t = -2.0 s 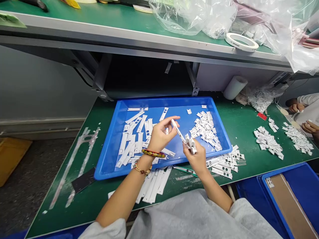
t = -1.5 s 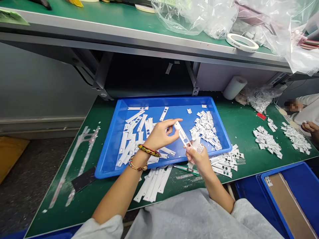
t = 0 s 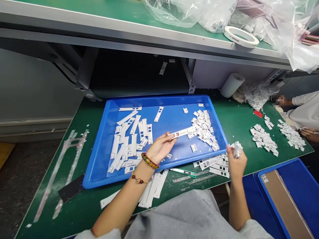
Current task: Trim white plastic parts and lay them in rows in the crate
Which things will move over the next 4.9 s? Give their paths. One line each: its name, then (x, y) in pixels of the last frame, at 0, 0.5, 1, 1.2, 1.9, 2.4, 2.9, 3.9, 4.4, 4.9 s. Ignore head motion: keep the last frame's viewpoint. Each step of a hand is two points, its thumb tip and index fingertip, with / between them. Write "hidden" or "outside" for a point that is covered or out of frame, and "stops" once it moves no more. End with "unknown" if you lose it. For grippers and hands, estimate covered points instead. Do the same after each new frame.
bunch of white plastic strips: (237, 149) (191, 151) (184, 169) (180, 177) (197, 167) (238, 148) (242, 146) (188, 157) (183, 157) (189, 156)
white slotted plastic strip: (181, 133) (171, 151) (165, 159) (165, 161) (186, 162) (233, 148) hidden hidden hidden hidden
white slotted plastic strip: (159, 114) (159, 114) (159, 114) (159, 114) (159, 114) (159, 114) (165, 116) (175, 154) (173, 147) (176, 154)
left hand: (174, 137)/(169, 133) (187, 166)/(186, 160) (166, 162)/(167, 147) (157, 161)/(166, 147) (169, 152)/(178, 147) (158, 126)/(157, 124) (160, 119)/(162, 118) (169, 148)/(174, 141) (173, 148)/(177, 139) (170, 148)/(182, 139)
right hand: (226, 146)/(227, 150) (179, 157)/(178, 155) (175, 170)/(175, 172) (175, 173)/(172, 174) (193, 166)/(195, 168) (236, 148)/(235, 148) (236, 144)/(233, 149) (178, 156)/(171, 149) (175, 160)/(171, 151) (178, 159)/(174, 151)

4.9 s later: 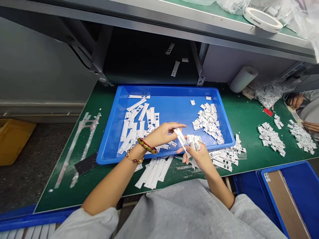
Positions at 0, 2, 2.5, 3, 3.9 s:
bunch of white plastic strips: (194, 143) hidden (209, 150) (213, 146) (193, 171)
white slotted plastic strip: (175, 68) (175, 68) (175, 68) (183, 105) hidden
left hand: (177, 134)/(188, 127) (169, 133)/(171, 137) (177, 148)/(181, 142) (178, 105)/(183, 105) (166, 172)/(152, 161)

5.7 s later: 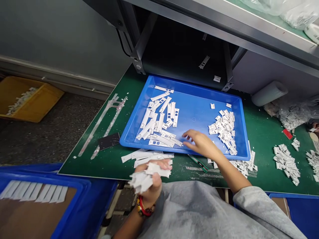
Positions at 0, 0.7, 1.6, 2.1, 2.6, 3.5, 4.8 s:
bunch of white plastic strips: (147, 177) (168, 150) (176, 166) (180, 170) (173, 163) (185, 155) (192, 149)
white slotted plastic strip: hidden (189, 158) (193, 170) (194, 157) (191, 170) (213, 153) (201, 159)
left hand: (160, 169)/(158, 166) (182, 153)/(178, 153) (196, 168)/(188, 171) (192, 167)/(190, 167) (193, 166)/(187, 170) (195, 155)/(193, 155) (197, 153)/(198, 153)
right hand: (182, 146)/(180, 140) (193, 148)/(187, 139) (199, 159)/(187, 145) (194, 159)/(189, 151) (196, 160)/(188, 147) (211, 154)/(203, 154) (194, 163)/(193, 159)

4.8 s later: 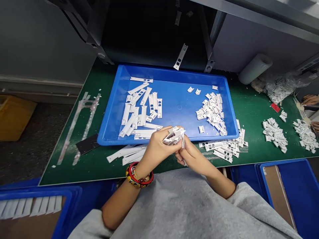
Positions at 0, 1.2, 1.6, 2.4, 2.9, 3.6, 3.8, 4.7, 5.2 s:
bunch of white plastic strips: (173, 137) (165, 137) (157, 146) (144, 153) (146, 147) (152, 145) (151, 145) (148, 149) (148, 154)
white slotted plastic strip: (183, 145) (229, 129) (237, 126) hidden hidden hidden hidden hidden hidden
white slotted plastic strip: hidden hidden hidden hidden (166, 97) (166, 134) (166, 134) (163, 154) (161, 166)
white slotted plastic strip: hidden hidden hidden hidden (176, 110) (174, 124) (182, 123) (174, 147) (172, 156)
left hand: (179, 139)/(181, 140) (175, 138)/(177, 137) (171, 145)/(172, 145) (156, 149)/(155, 158) (160, 144)/(160, 150) (167, 143)/(163, 151) (166, 144)/(163, 145) (162, 147)/(162, 147) (164, 152)/(160, 156)
right hand: (177, 150)/(175, 146) (227, 133)/(223, 125) (240, 132)/(239, 129) (152, 106)/(159, 98) (164, 102)/(165, 101) (169, 126)/(165, 120) (179, 118)/(169, 121) (170, 148)/(168, 150) (173, 156)/(163, 146)

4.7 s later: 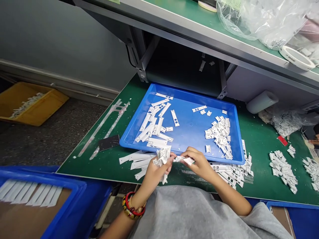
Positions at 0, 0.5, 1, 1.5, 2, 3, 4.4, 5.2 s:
bunch of white plastic strips: (163, 157) (162, 162) (174, 169) (169, 165) (169, 163) (174, 160) (181, 181) (182, 176)
white slotted plastic strip: (174, 165) (170, 176) (172, 175) (174, 174) (183, 174) (188, 168) hidden hidden
white slotted plastic strip: (185, 160) (181, 169) (182, 180) (196, 169) (192, 169) (193, 170) hidden hidden
left hand: (175, 158)/(174, 158) (175, 163)/(171, 166) (184, 176)/(179, 173) (179, 165)/(175, 163) (181, 162)/(178, 159) (181, 162)/(183, 159) (192, 178)/(184, 178) (190, 174)/(187, 172)
right hand: (181, 160)/(179, 162) (182, 169)/(175, 157) (187, 176)/(177, 162) (191, 167)/(186, 173) (186, 182)/(188, 177) (187, 176)/(188, 175) (219, 169)/(218, 163) (174, 183)/(172, 164)

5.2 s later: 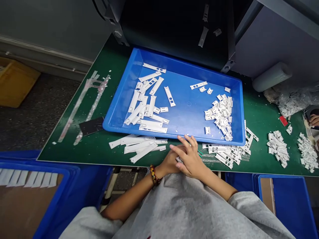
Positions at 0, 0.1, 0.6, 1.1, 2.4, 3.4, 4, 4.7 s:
bunch of white plastic strips: (179, 159) (181, 165) (176, 155) (162, 168) (164, 184) (163, 171) (171, 168) (150, 153)
green craft knife: (190, 148) (190, 148) (189, 148) (192, 164) (199, 173) (197, 170) (196, 172) hidden
white plastic strip: hidden hidden hidden hidden (179, 172) (181, 178) (178, 182) (178, 157)
left hand: (188, 157)/(184, 155) (187, 160)/(185, 161) (183, 155)/(184, 154) (177, 165)/(178, 160) (178, 172)/(183, 161) (181, 184)/(177, 185) (180, 178)/(181, 187) (161, 147)/(161, 148)
right hand: (170, 167)/(168, 148) (176, 173)/(176, 146) (191, 152)/(189, 148) (192, 166)/(186, 167) (202, 174)/(192, 175) (191, 175)/(192, 175) (189, 175)/(197, 180) (188, 149)/(191, 153)

